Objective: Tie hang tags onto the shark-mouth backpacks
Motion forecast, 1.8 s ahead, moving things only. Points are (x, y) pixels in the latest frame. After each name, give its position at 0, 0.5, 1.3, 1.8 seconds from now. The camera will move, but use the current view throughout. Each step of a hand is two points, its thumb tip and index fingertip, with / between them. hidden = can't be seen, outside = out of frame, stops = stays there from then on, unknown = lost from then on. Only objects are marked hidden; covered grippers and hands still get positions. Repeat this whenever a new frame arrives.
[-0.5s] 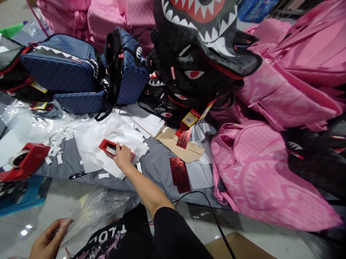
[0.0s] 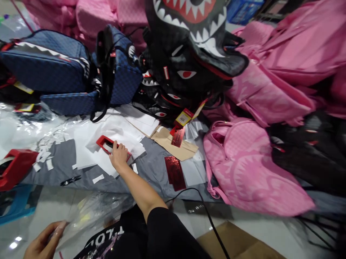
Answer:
small red tape dispenser: (109, 147) (127, 142) (132, 134) (127, 134)
stack of white paper sheets: (104, 138) (122, 134) (124, 132) (123, 127)
right hand: (111, 155)/(116, 141) (126, 150)/(134, 139) (131, 141)/(140, 133) (151, 139)/(159, 131)

